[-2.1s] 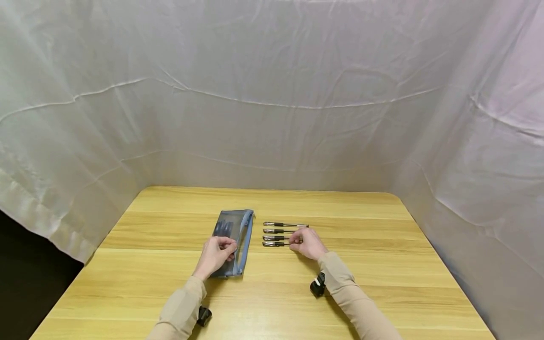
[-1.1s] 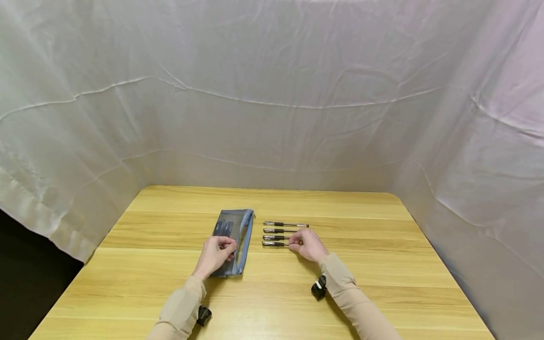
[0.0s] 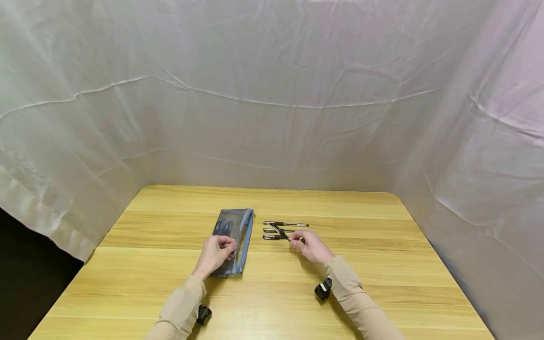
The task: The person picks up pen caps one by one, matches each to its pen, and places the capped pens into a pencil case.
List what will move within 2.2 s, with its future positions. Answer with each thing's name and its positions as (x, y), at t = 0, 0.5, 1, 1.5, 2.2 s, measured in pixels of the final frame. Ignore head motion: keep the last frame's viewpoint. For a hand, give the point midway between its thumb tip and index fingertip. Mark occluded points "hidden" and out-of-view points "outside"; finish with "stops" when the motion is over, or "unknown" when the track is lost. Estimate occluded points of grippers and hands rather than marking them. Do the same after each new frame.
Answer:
black gel pen: (290, 240) (291, 237) (286, 239) (274, 240) (250, 239)
right hand: (292, 242) (292, 241) (287, 242) (273, 243) (251, 241)

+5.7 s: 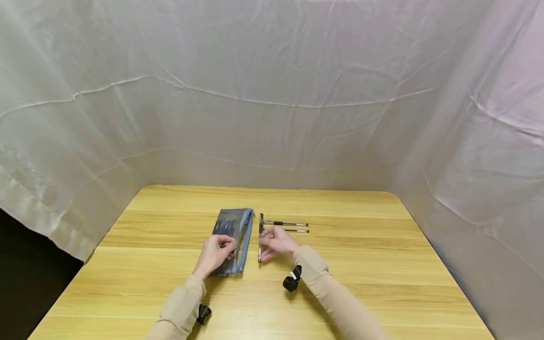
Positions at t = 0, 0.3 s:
black gel pen: (260, 238) (241, 244)
right hand: (260, 240) (246, 241)

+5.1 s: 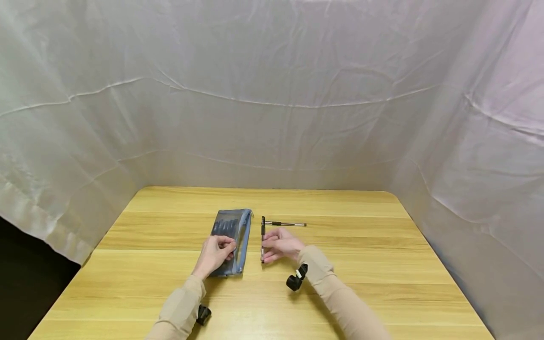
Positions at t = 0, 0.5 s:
black gel pen: (263, 240) (241, 243)

